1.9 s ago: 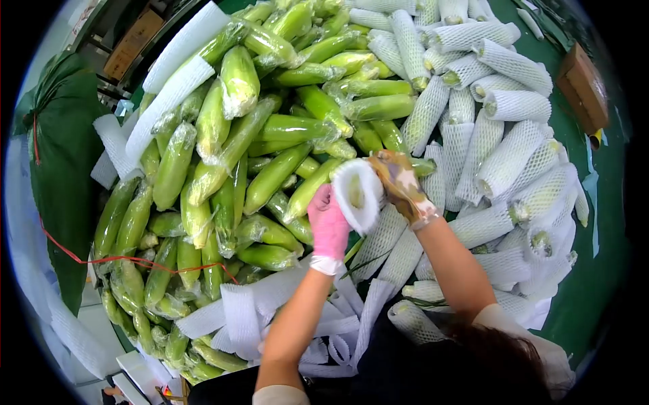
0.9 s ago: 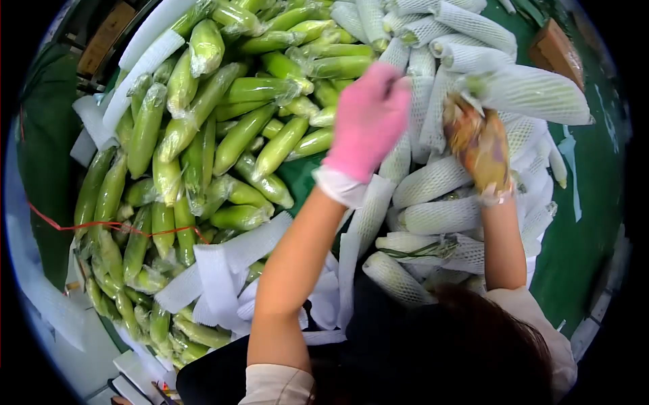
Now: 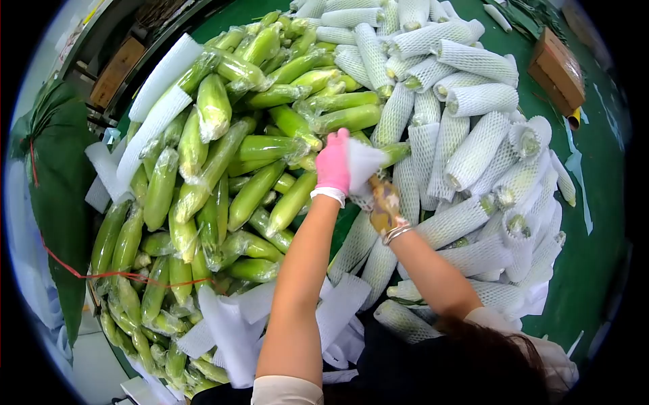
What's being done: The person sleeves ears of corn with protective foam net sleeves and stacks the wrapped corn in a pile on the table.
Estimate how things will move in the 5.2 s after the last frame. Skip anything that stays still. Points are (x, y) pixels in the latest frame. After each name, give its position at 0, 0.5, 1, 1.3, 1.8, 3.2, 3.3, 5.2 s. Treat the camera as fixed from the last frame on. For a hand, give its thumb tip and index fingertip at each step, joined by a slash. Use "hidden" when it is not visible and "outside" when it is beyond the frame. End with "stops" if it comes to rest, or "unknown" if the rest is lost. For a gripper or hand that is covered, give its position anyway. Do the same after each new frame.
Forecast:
white foam net sleeve: (363, 165) (358, 242) (359, 175) (406, 197) (370, 231) stops
ear of corn: (385, 155) (368, 202) (352, 175) (407, 196) (370, 231) stops
white foam net sleeve: hidden hidden hidden hidden (325, 321) (294, 257) (333, 268) (404, 214)
ear of corn: (328, 208) (328, 208) (328, 208) (328, 208) (328, 208) (313, 198) hidden (404, 214)
left hand: (350, 144)/(344, 142) (348, 199)/(362, 191) (341, 160)/(339, 167) (373, 177)/(373, 176) (346, 245)/(351, 241) (305, 222)/(303, 212) (277, 258)/(283, 266) (297, 227)/(296, 216)
right hand: (375, 176)/(366, 168) (369, 190)/(375, 191) (379, 150)/(382, 156) (415, 218)/(402, 212) (346, 297)/(350, 284) (325, 211)/(324, 219) (313, 266)/(311, 257) (315, 217)/(311, 214)

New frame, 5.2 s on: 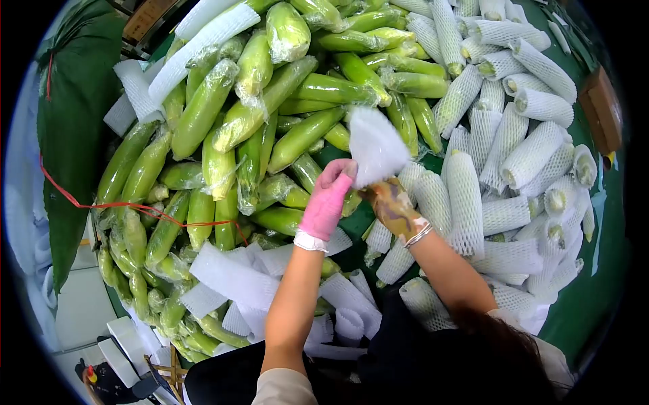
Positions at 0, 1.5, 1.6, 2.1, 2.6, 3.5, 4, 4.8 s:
white foam net sleeve: (376, 148) (364, 180) (362, 175) (532, 217) (510, 262) (510, 262) (510, 262) hidden
ear of corn: (354, 198) (360, 178) (359, 172) (531, 218) (510, 262) (510, 262) (510, 262) hidden
white foam net sleeve: hidden (309, 265) (309, 265) (309, 265) (316, 259) (446, 35) (408, 119) (446, 106)
ear of corn: (416, 85) (416, 85) (416, 85) (416, 85) (416, 85) (432, 100) (444, 112) hidden
left hand: (352, 181)/(352, 169) (355, 170)/(358, 167) (358, 175)/(357, 170) (410, 195)/(411, 189) (321, 196)/(321, 196) (424, 51)/(428, 51) (424, 155)/(428, 142) (436, 110)/(452, 105)
right hand: (369, 175)/(364, 171) (378, 156)/(384, 156) (383, 154)/(388, 153) (488, 249)/(471, 215) (316, 260)/(332, 237) (442, 75)/(437, 68) (440, 140)/(441, 137) (470, 105)/(466, 102)

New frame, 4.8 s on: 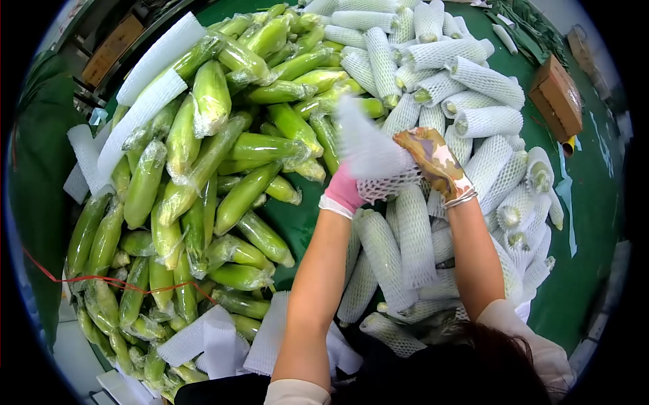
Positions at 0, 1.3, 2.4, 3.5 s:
white foam net sleeve: (373, 152) (412, 285) (421, 288) (421, 288)
white foam net sleeve: hidden (308, 343) (323, 183) (333, 184)
ear of corn: (327, 142) (327, 142) (327, 142) (334, 174)
left hand: (367, 155)/(384, 146) (311, 344)/(297, 327) (337, 176)/(333, 169) (310, 176)/(314, 178)
right hand: (402, 143)/(398, 140) (418, 309)/(429, 260) (343, 173)/(355, 170) (346, 200)/(335, 169)

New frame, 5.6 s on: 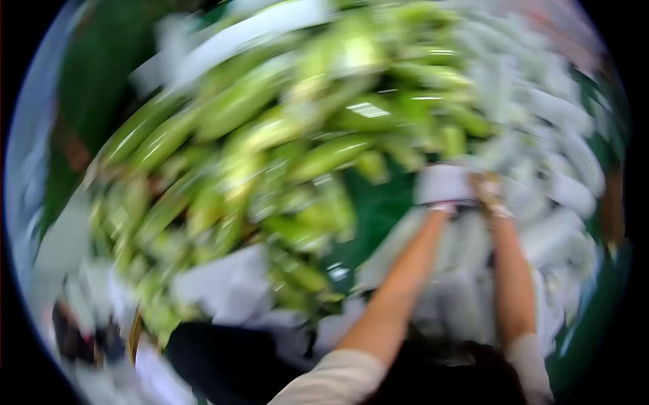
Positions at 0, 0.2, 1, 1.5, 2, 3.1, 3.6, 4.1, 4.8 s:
white foam net sleeve: (446, 185) (481, 157) (431, 166) (475, 216) (525, 305) stops
ear of corn: (452, 144) (456, 153) (472, 195) (481, 229) (526, 298) stops
white foam net sleeve: hidden hidden hidden hidden (329, 341) (460, 215) (495, 178) (443, 150) (404, 192)
ear of corn: (469, 122) (469, 122) (469, 122) (469, 122) (469, 122) (469, 122) (469, 122) (464, 136) (399, 188)
left hand: (462, 171)/(456, 176) (452, 158)/(447, 161) (393, 166)/(400, 175) (425, 193)/(422, 192) (359, 320)/(348, 299) (398, 225)/(403, 221) (479, 128)/(477, 122) (459, 158)/(465, 153) (402, 198)/(398, 197)
right hand: (467, 177)/(473, 179) (470, 185)/(471, 188) (418, 175)/(419, 167) (476, 194)/(467, 176) (560, 302)/(578, 281) (427, 220)/(431, 196) (486, 156)/(480, 143) (469, 159)/(466, 174) (440, 187)/(445, 183)

